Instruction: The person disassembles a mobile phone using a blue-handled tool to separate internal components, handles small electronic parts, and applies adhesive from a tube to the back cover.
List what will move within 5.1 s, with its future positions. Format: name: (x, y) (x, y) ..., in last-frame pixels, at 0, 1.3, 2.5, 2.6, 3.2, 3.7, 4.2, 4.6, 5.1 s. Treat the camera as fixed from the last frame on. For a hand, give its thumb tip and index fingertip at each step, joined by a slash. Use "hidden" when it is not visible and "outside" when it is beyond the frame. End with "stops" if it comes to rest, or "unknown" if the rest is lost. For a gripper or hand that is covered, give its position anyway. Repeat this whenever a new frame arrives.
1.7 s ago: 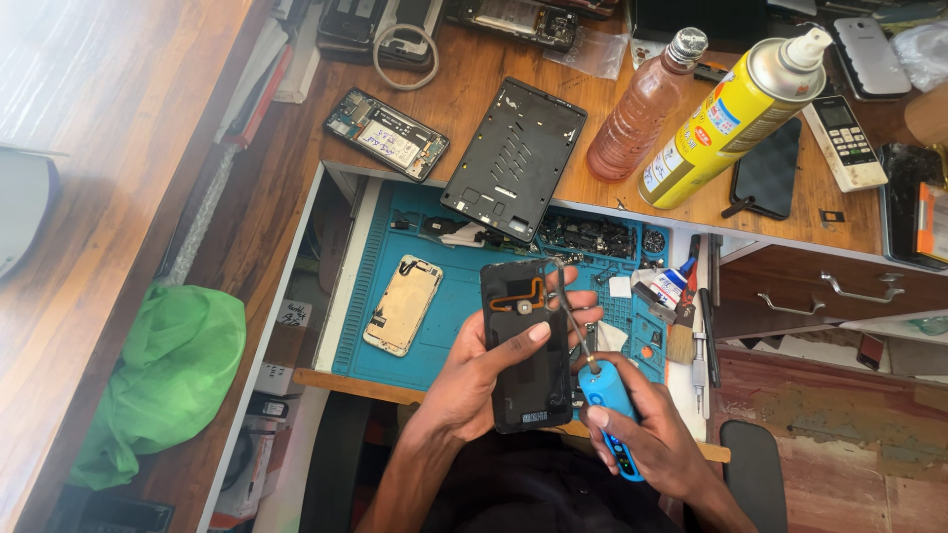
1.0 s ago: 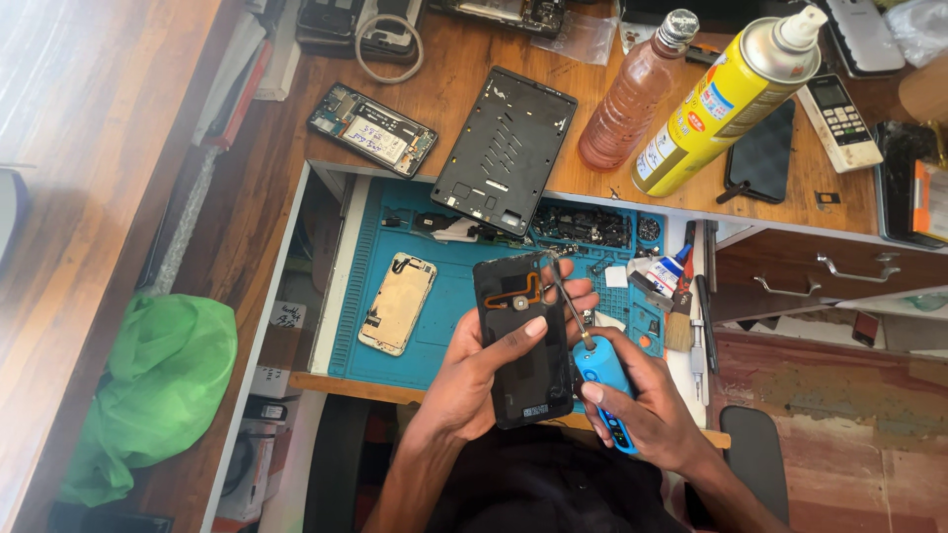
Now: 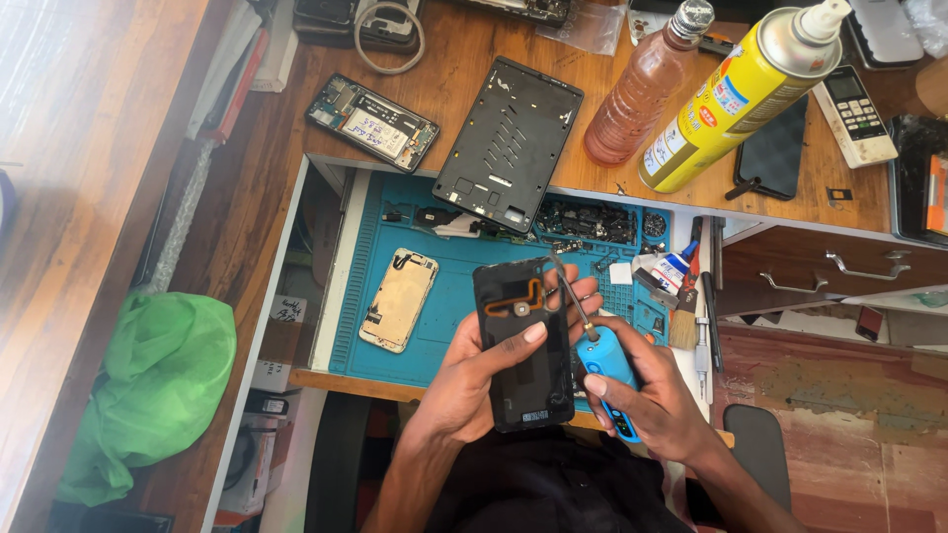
blue rotary tool with metal tip: (610, 381) (624, 376) (615, 414) (614, 414) (615, 411) (621, 409) (625, 400) stops
left hand: (544, 326)/(567, 272) (550, 331)/(572, 276) (544, 323)/(556, 265) (547, 323)/(553, 266) (563, 328)/(560, 285) (562, 326)/(561, 291) (559, 330)/(563, 298) stops
right hand: (590, 379)/(573, 342) (604, 378)/(587, 332) (597, 417)/(578, 371) (597, 415)/(577, 372) (597, 411)/(578, 371) (601, 410)/(584, 370) (603, 407)/(585, 363) (609, 406)/(589, 357) (609, 407)/(594, 359)

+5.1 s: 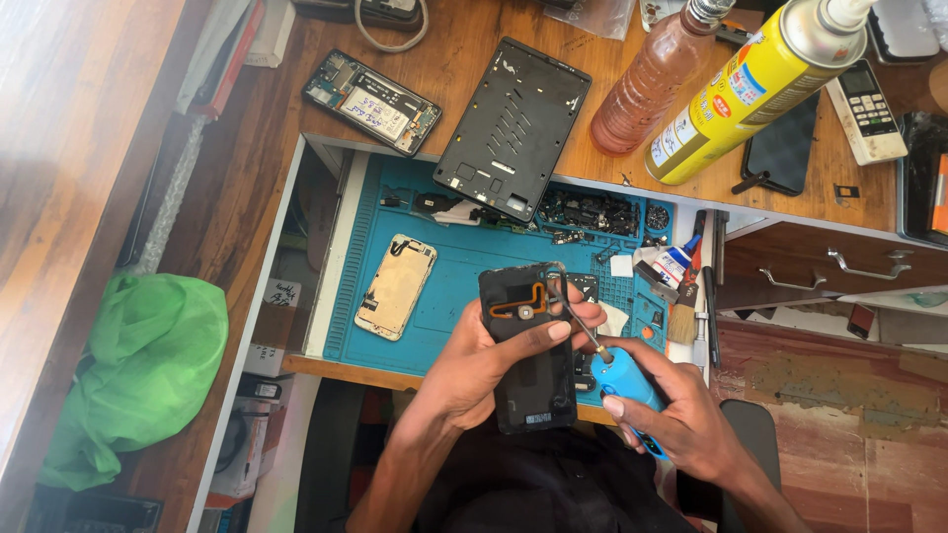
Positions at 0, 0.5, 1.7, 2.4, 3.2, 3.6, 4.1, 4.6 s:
black phone back cover: (527, 348) (528, 346) (529, 346) (538, 353) (538, 353) (533, 354) (520, 366) (508, 366)
blue rotary tool with metal tip: (630, 395) (630, 392) (669, 359) (615, 382) (619, 387) (622, 390) (638, 382) (641, 371)
left hand: (564, 328)/(574, 290) (564, 325)/(576, 287) (567, 326)/(570, 259) (556, 306)/(580, 270) (551, 305)/(578, 270) (553, 307)/(577, 274) (550, 316)/(580, 292) (539, 318)/(571, 288)
right hand: (608, 401)/(594, 351) (608, 396)/(595, 346) (650, 347)/(635, 303) (592, 378)/(583, 332) (597, 384)/(586, 339) (599, 385)/(589, 343) (615, 393)/(603, 331) (622, 387)/(608, 320)

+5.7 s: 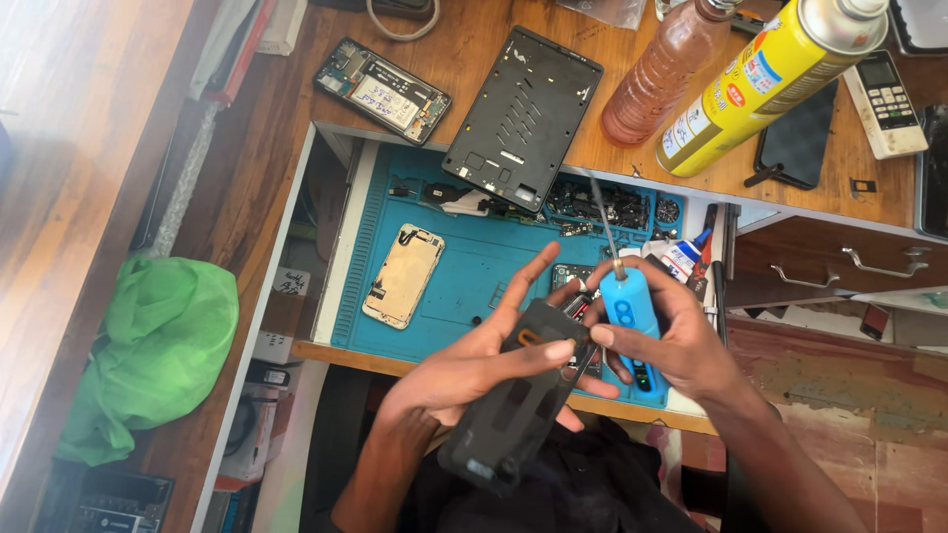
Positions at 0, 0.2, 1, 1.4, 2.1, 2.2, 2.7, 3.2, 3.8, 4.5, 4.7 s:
black phone back cover: (515, 394) (510, 292) (457, 219) (472, 221) (506, 240) (508, 241) (509, 243) (531, 258) (529, 258) (493, 247) (519, 260)
blue rotary tool with metal tip: (633, 329) (643, 317) (575, 422) (575, 427) stops
left hand: (547, 339)/(553, 246) (507, 292)/(520, 260) (443, 190)/(484, 136) (463, 186)/(510, 142) (503, 191)/(565, 178) (507, 192)/(571, 183) (509, 195)/(577, 187) (532, 213)/(605, 220) (530, 211)/(603, 211) (486, 204)/(556, 179) (516, 215)/(583, 199)
right hand: (607, 330)/(601, 278) (614, 308)/(612, 259) (555, 430)/(524, 382) (553, 430)/(526, 389) (552, 433)/(524, 393) (553, 434)/(523, 393) (552, 436)/(522, 395) (552, 438)/(520, 396) (549, 436)/(519, 393) stops

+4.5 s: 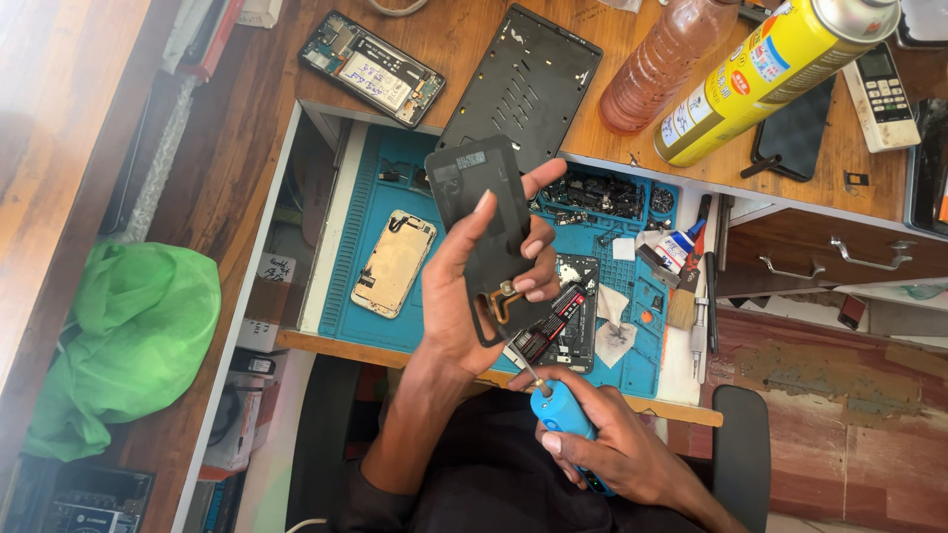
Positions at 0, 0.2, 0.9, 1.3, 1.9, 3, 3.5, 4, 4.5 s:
black phone back cover: (489, 240) (515, 253) (516, 258) (509, 259) (510, 261) (486, 254) (460, 237) (541, 283) (526, 292)
blue rotary tool with metal tip: (569, 429) (569, 429) (568, 425) (565, 424) (563, 424) (570, 426) (589, 429) (593, 391) (578, 387)
left hand: (482, 195)/(555, 168) (513, 206)/(583, 190) (511, 214)/(587, 191) (499, 218)/(571, 188) (497, 220)/(572, 191) (477, 217)/(540, 185) (472, 216)/(500, 164) (560, 300)/(582, 276) (533, 299)/(559, 294)
right hand: (544, 436)/(516, 383) (543, 435)/(517, 384) (546, 429)/(524, 379) (542, 427)/(522, 377) (539, 427)/(523, 378) (545, 431)/(524, 384) (563, 444)/(534, 382) (599, 355)/(563, 340) (569, 362)/(546, 338)

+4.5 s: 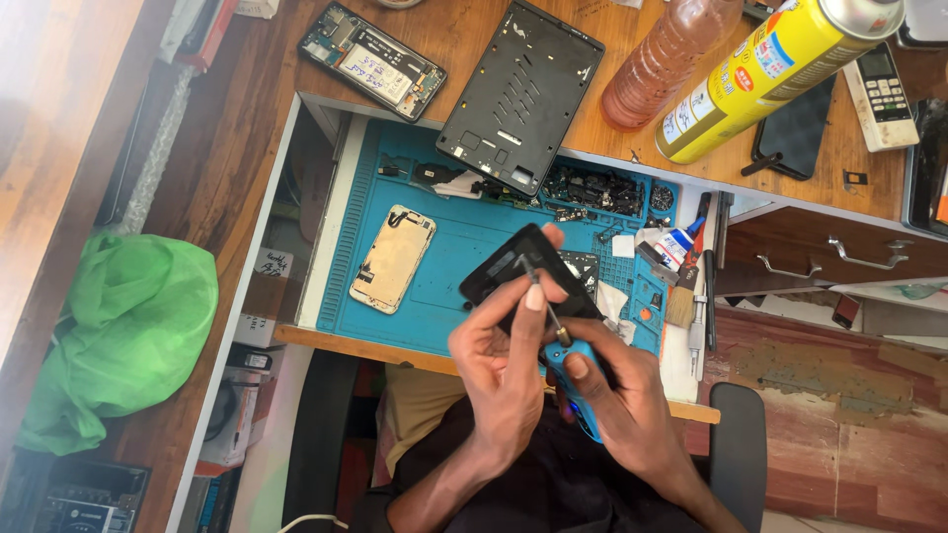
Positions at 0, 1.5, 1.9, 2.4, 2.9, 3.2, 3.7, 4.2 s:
black phone back cover: (529, 289) (585, 307) (577, 328) (543, 319) (499, 263) (499, 263) (490, 267) (477, 264)
blue rotary tool with metal tip: (579, 385) (682, 327) (863, 353) (807, 354) (588, 438) stops
left hand: (536, 296)/(561, 292) (619, 325)/(627, 290) (594, 310)/(571, 219) (495, 255)/(526, 209) (418, 230)/(445, 147) (420, 228)/(447, 154) (407, 240)/(433, 161) (391, 245)/(411, 158)
right hand: (571, 360)/(547, 335) (630, 319)/(672, 290) (807, 332)/(842, 313) (790, 324)/(798, 302) (565, 448)/(533, 397) (562, 451)/(528, 400) (562, 452)/(528, 401) (564, 459)/(532, 404)

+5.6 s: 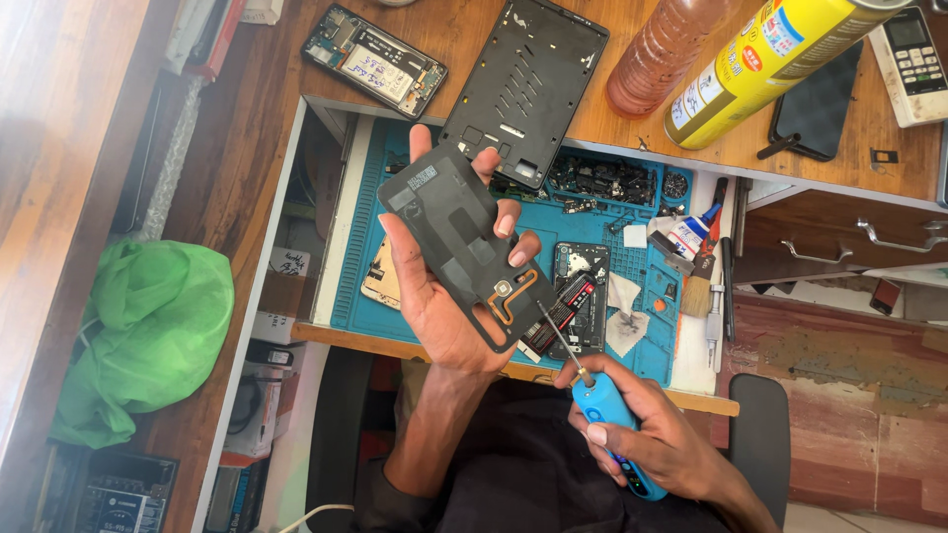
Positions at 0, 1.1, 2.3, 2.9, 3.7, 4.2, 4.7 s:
black phone back cover: (467, 247) (463, 251) (507, 289) (494, 280) stops
blue rotary tool with metal tip: (613, 428) (613, 421) (658, 285) (629, 273) (621, 337) (631, 369) (655, 381)
black and red adhesive tube: (557, 317) (557, 317) (557, 317) (555, 298) (535, 292) stops
left hand: (377, 217)/(416, 134) (375, 218)/(418, 135) (524, 267)/(511, 219) (568, 318)/(556, 261) (590, 243)/(611, 234) (606, 265)/(627, 268) (641, 276)/(667, 274)
right hand: (587, 428)/(564, 381) (587, 417)/(566, 370) (618, 294)/(642, 260) (594, 297)/(615, 251) (610, 305)/(591, 297) (632, 344)/(607, 327) (683, 334)/(629, 334)

